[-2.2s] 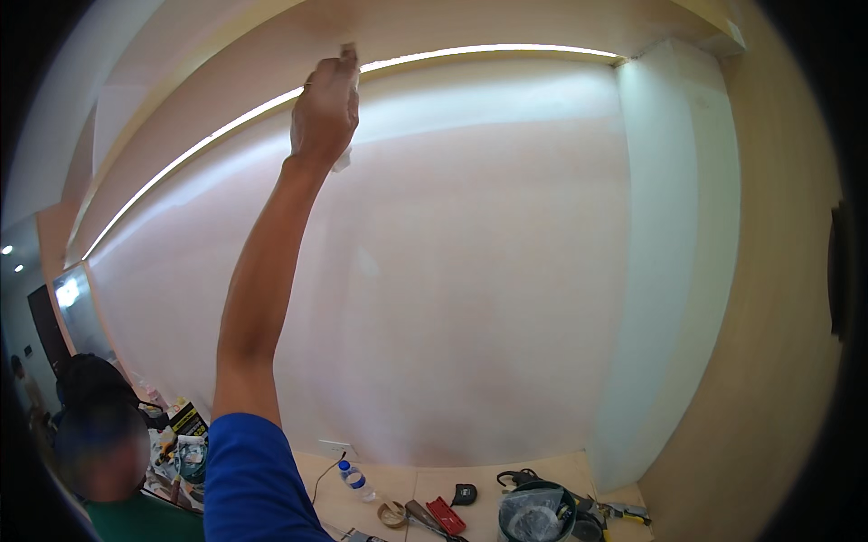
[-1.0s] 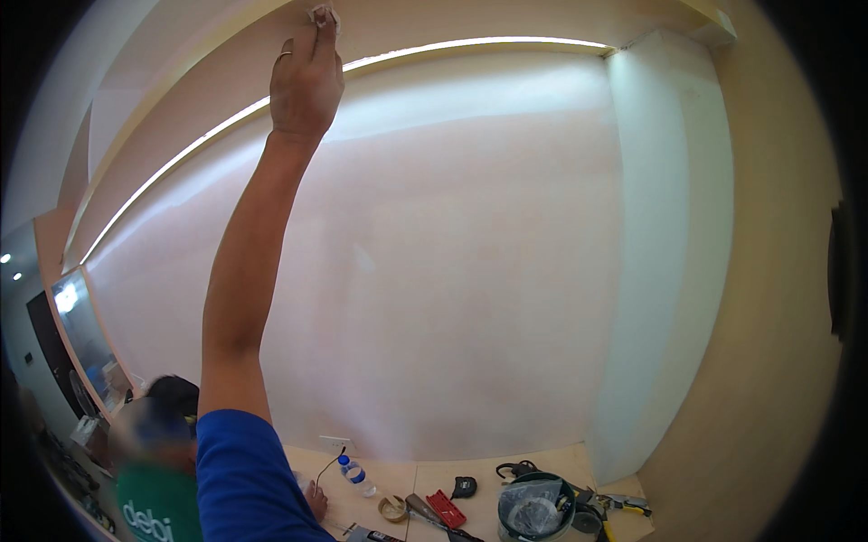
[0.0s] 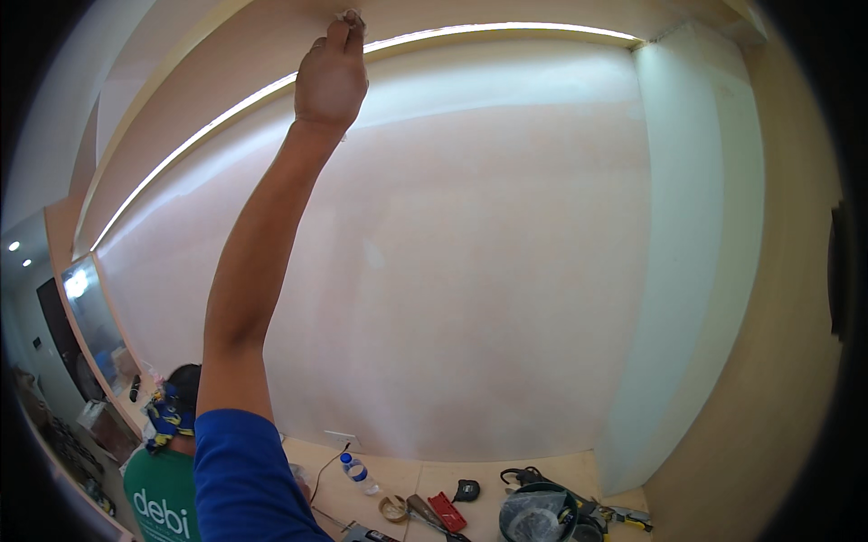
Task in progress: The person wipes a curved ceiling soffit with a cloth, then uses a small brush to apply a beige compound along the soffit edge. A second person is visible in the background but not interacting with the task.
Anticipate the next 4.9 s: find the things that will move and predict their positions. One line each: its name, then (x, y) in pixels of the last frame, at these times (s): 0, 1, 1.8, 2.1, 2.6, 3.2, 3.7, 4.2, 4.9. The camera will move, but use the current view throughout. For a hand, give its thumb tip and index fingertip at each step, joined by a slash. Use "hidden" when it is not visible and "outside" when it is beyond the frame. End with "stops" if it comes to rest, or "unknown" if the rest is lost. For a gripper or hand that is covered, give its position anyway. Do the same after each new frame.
off-white cloth rag: (351, 23) (359, 30) (373, 46) (356, 98) (381, 53) (387, 83) (408, 91) (410, 140) (520, 354)
left hand: (354, 49)/(357, 16) (362, 55)/(364, 27) (373, 56)/(364, 50) (356, 70)/(362, 37) (384, 55)/(377, 45) (352, 49)/(358, 43) (377, 67)/(385, 57) (400, 88)/(410, 67) (512, 297)/(509, 287)
right hand: outside outside outside outside outside outside outside outside (533, 382)/(527, 339)

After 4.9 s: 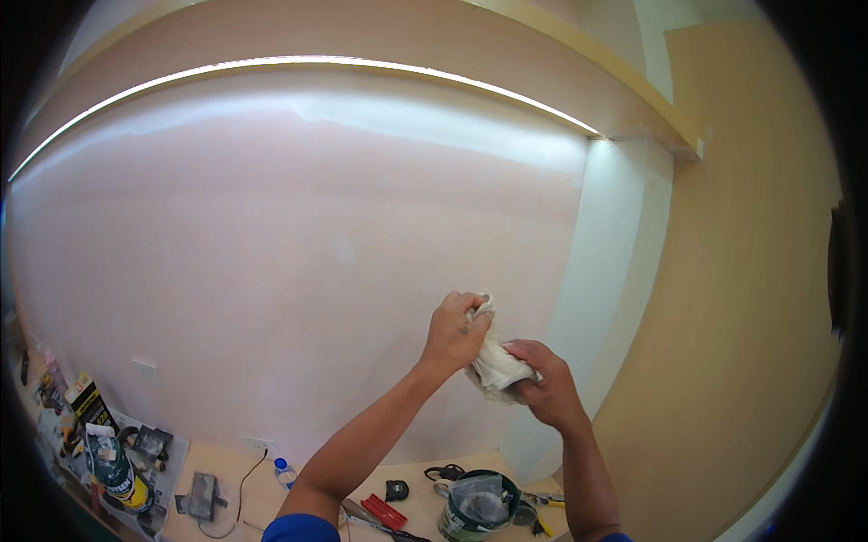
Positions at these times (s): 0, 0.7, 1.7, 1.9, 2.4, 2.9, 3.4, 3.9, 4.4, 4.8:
off-white cloth rag: (495, 359) (500, 310) (469, 46) (418, 38) (424, 48) (508, 54) (446, 47) (458, 35) (447, 62) (455, 49)
left hand: (488, 315)/(481, 308) (482, 311)/(478, 305) outside outside outside outside outside outside stops
right hand: (507, 380)/(505, 346) (483, 342)/(516, 311) (473, 42)/(490, 41) (413, 38)/(433, 34) (431, 40)/(460, 45) (522, 42)/(535, 54) (465, 32)/(478, 46) (489, 11)/(497, 32) (479, 32)/(479, 46) (483, 19)/(485, 34)

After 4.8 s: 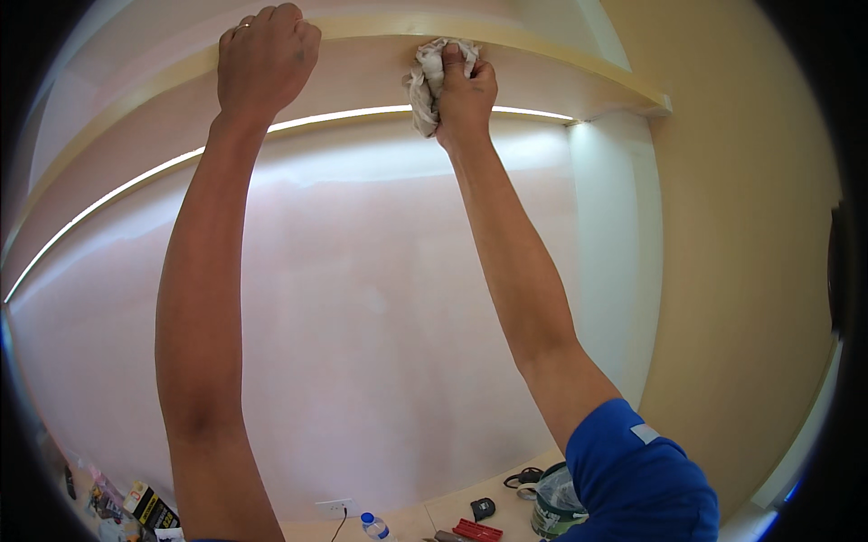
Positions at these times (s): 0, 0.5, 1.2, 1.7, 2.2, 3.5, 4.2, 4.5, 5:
off-white cloth rag: (430, 79) (424, 97) (411, 114) (421, 102) (436, 84) (453, 69) (449, 74) (434, 147) (479, 207)
left hand: (294, 27)/(287, 25) (295, 22)/(287, 26) (301, 6)/(288, 18) outside/(296, 8) outside/(300, 10) outside outside/(331, 4) outside (485, 194)/(462, 157)
right hand: (448, 43)/(453, 57) (443, 55)/(440, 65) (436, 67)/(430, 81) (442, 56)/(432, 76) (465, 46)/(446, 60) (481, 23)/(471, 37) (483, 34)/(470, 48) (449, 101)/(444, 117) (480, 161)/(480, 179)

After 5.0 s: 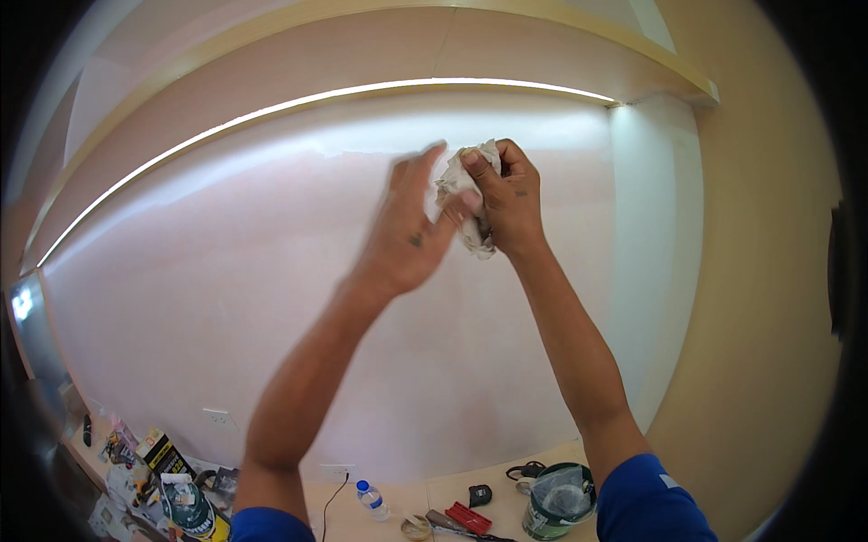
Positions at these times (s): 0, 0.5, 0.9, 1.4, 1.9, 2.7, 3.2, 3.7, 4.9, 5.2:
off-white cloth rag: (464, 196) (435, 111) (435, 75) (435, 62) (425, 68) (402, 62) (387, 89) (384, 67) (401, 41) (394, 58)
left hand: (456, 185)/(440, 146) (438, 79)/(431, 83) (410, 36)/(414, 42) (418, 27)/(419, 33) (408, 34)/(406, 41) (396, 21)/(380, 23) (392, 58)/(368, 62) (366, 33)/(353, 33) (393, 9)/(386, 10) (393, 23)/(380, 26)
right hand: (462, 148)/(470, 166) (596, 186)/(599, 172) (653, 214)/(668, 187) (655, 216)/(666, 187) (659, 217)/(669, 187) (663, 223)/(669, 193) (666, 224)/(673, 193) (675, 219)/(681, 185) (671, 211)/(677, 175) (671, 209)/(676, 175)

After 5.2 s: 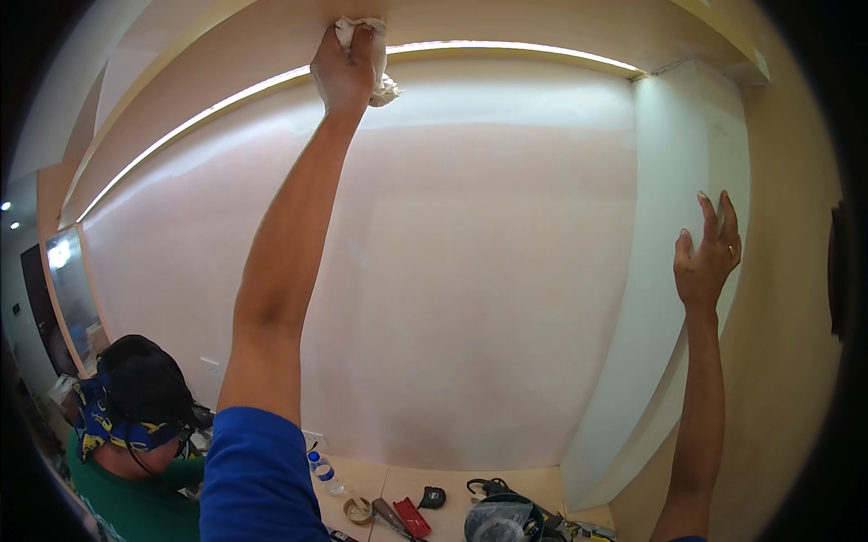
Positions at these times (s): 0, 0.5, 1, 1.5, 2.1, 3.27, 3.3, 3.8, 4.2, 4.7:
off-white cloth rag: (376, 58) (390, 69) (394, 50) (418, 44) (398, 70) (396, 37) (397, 38) (407, 48) (412, 35) (401, 38)
left hand: (367, 25)/(360, 26) (385, 31)/(370, 30) (377, 18)/(376, 19) (401, 11)/(399, 12) (381, 32)/(377, 33) outside outside (382, 18)/(382, 19) outside outside

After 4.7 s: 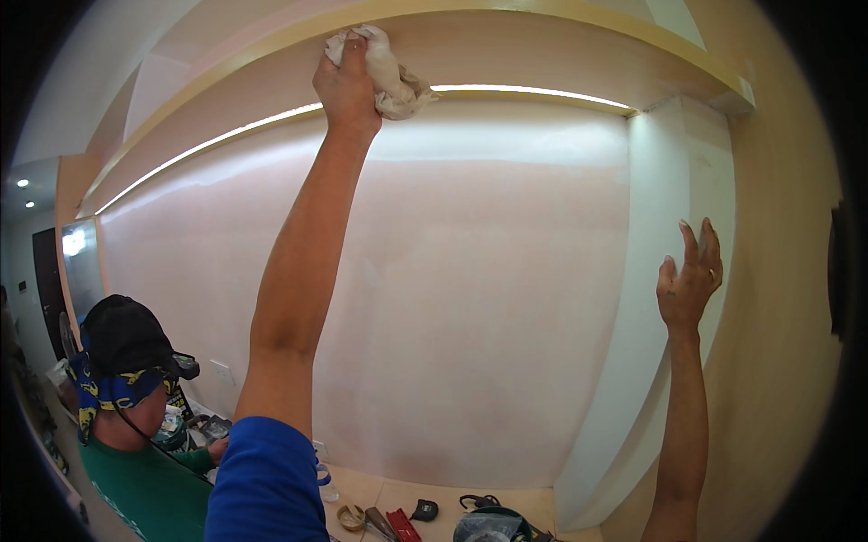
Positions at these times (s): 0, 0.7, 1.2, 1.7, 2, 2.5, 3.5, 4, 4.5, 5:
off-white cloth rag: (385, 72) (384, 70) (389, 73) (391, 76) (390, 98) (396, 83) (394, 123) (393, 94) (414, 94) (412, 101)
left hand: (358, 36)/(363, 34) (362, 31)/(368, 34) (364, 34)/(370, 37) (370, 40)/(374, 41) (372, 58)/(377, 58) (370, 52)/(373, 51) (374, 86)/(379, 88) (377, 61)/(377, 61) (391, 64)/(394, 65) (392, 68)/(389, 70)

